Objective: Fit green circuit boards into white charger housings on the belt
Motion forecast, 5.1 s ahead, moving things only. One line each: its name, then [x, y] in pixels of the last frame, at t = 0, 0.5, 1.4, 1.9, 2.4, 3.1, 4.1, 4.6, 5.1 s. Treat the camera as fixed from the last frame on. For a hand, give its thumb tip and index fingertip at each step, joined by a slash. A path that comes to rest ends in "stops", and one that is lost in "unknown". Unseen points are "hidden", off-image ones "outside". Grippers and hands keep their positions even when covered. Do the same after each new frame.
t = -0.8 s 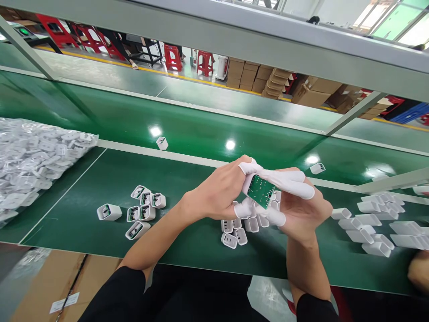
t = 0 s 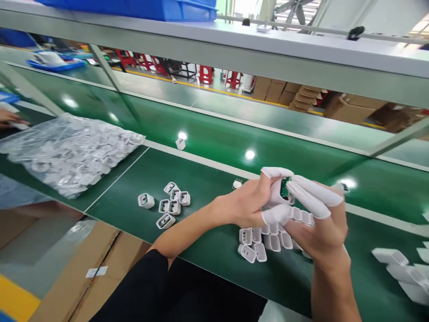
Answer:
white charger housing: [280, 191] [280, 192] [297, 197] [287, 194] [284, 189] [230, 154] [223, 150] stops
green circuit board: [237, 184] [237, 184] [237, 184] [237, 184] [237, 184] [237, 184] [266, 182] stops
left hand: [285, 216]/[292, 177] [282, 212]/[293, 188] [297, 225]/[288, 194] [303, 219]/[275, 192] [299, 206]/[279, 189] [233, 166]/[231, 156] [262, 195]/[279, 173] [272, 206]/[279, 173] [278, 197]/[277, 166]
right hand: [278, 204]/[296, 189] [276, 202]/[304, 197] [315, 230]/[295, 188] [302, 205]/[287, 191] [301, 188]/[286, 185] [341, 175]/[318, 167] [285, 184]/[279, 179] [280, 195]/[280, 182] [283, 198]/[288, 185]

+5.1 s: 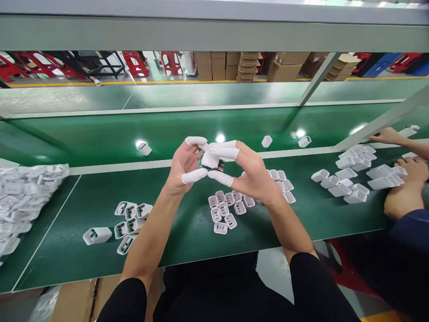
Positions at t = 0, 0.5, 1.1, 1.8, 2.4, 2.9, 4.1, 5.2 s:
green circuit board: [211, 161] [231, 148] [374, 120] [239, 175] [235, 173] [233, 173] [224, 160] [225, 163]
white charger housing: [267, 141] [254, 141] [248, 141] [210, 166] [213, 167] [212, 166] [218, 161] [217, 164]
left hand: [207, 173]/[203, 143] [213, 135]/[217, 135] [253, 145]/[247, 140] [215, 175]/[214, 146] [210, 169]/[216, 145] [211, 170]/[217, 144] [221, 176]/[219, 150] [225, 183]/[216, 152]
right hand: [213, 172]/[208, 158] [243, 155]/[238, 145] [388, 116]/[417, 94] [224, 189]/[237, 157] [213, 187]/[222, 159] [218, 183]/[222, 157] [215, 175]/[215, 143] [220, 165]/[214, 157]

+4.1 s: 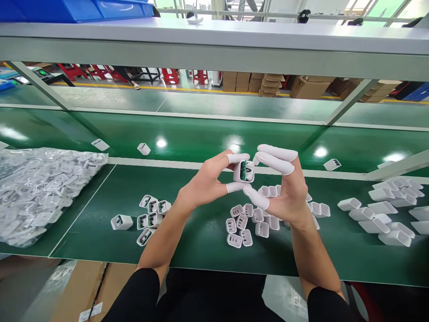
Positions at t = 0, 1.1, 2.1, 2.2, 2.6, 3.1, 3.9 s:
white charger housing: [244, 172] [244, 176] [261, 179] [261, 179] [260, 177] [263, 178] [260, 185]
left hand: [250, 188]/[252, 163] [254, 196]/[251, 165] [265, 196]/[253, 182] [264, 195]/[252, 181] [267, 194]/[254, 183] [269, 197]/[257, 183] [267, 202]/[249, 192]
right hand: [245, 187]/[257, 158] [248, 177]/[248, 169] [278, 183]/[258, 172] [277, 178]/[258, 172] [277, 178]/[258, 170] [275, 186]/[265, 170] [259, 192]/[276, 184]

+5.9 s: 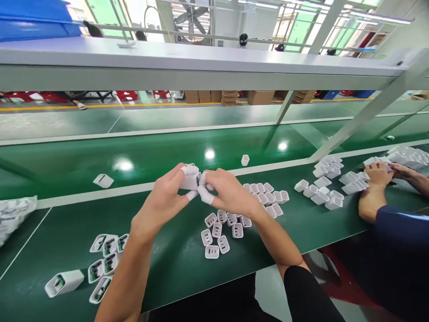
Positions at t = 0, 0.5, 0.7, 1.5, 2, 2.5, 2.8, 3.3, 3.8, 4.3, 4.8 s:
green circuit board: [199, 179] [204, 184] [203, 183] [211, 196] [201, 199] [198, 201] [197, 201] [198, 200] [136, 169] hidden hidden
white charger housing: [190, 178] [196, 185] [190, 184] [194, 196] [193, 198] [192, 198] [193, 198] [196, 198] [137, 172] [24, 186] [5, 199]
white charger housing: [245, 160] [245, 160] [245, 160] [245, 160] [245, 160] [245, 160] [245, 160] [245, 160] [187, 167] [167, 170] [212, 187]
left hand: [187, 187]/[199, 176] [199, 184]/[205, 176] [202, 183]/[202, 169] [207, 201]/[196, 191] [204, 202]/[194, 196] [202, 198]/[190, 197] [202, 198]/[191, 196] [204, 199]/[197, 196] [159, 172]/[154, 172] outside/[44, 164] outside/[22, 176]
right hand: [203, 191]/[211, 193] [213, 193]/[223, 193] [218, 190]/[228, 191] [208, 212]/[207, 185] [204, 209]/[196, 189] [202, 211]/[193, 189] [201, 210]/[192, 189] [198, 210]/[187, 191] [199, 188]/[195, 172] [167, 176]/[166, 167] [205, 188]/[209, 185]

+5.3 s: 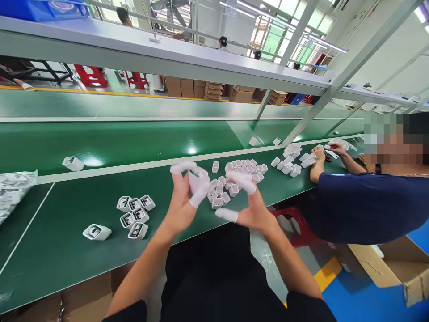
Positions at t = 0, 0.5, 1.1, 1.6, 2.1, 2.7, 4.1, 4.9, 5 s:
white charger housing: [198, 182] [200, 233] [198, 232] [193, 214] [193, 212] [193, 214] [179, 181] [181, 178] [180, 178]
left hand: [210, 187]/[195, 172] [209, 238]/[199, 223] [203, 236]/[195, 233] [192, 217]/[189, 215] [189, 217]/[190, 215] [192, 217]/[188, 209] [181, 181]/[180, 187] [183, 178]/[183, 182] [183, 179]/[183, 182]
right hand: [219, 204]/[228, 173] [202, 246]/[203, 223] [205, 230]/[198, 226] [196, 212]/[198, 213] [195, 205]/[194, 211] [192, 218]/[192, 210] [191, 222]/[189, 219] [189, 224]/[188, 222] [189, 224]/[187, 222]

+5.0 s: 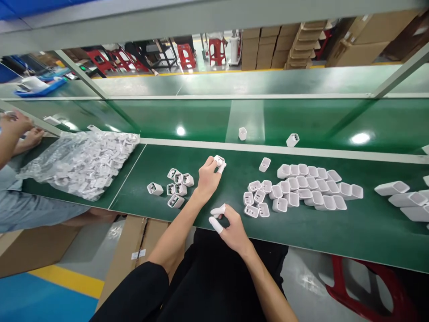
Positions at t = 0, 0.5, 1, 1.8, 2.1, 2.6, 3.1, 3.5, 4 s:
white charger housing: [219, 164] [212, 166] [215, 176] [210, 177] [211, 176] [214, 176] [215, 176] [210, 176] [211, 180]
white charger housing: [243, 133] [243, 133] [243, 133] [243, 133] [243, 133] [243, 133] [189, 123] [249, 145] [313, 214]
left hand: [221, 166]/[220, 170] [205, 164]/[208, 168] [204, 170]/[210, 169] [211, 177]/[210, 182] [212, 177]/[211, 182] [212, 180]/[216, 180] [213, 179]/[217, 181] [212, 177]/[214, 179] [213, 178]/[212, 180]
right hand: [212, 217]/[211, 214] [212, 216]/[211, 214] [213, 217]/[213, 217] [212, 216]/[211, 214] [212, 217]/[211, 217] [190, 129]/[191, 125] [190, 131]/[188, 125] [239, 151]/[241, 138] [297, 223]/[323, 217]

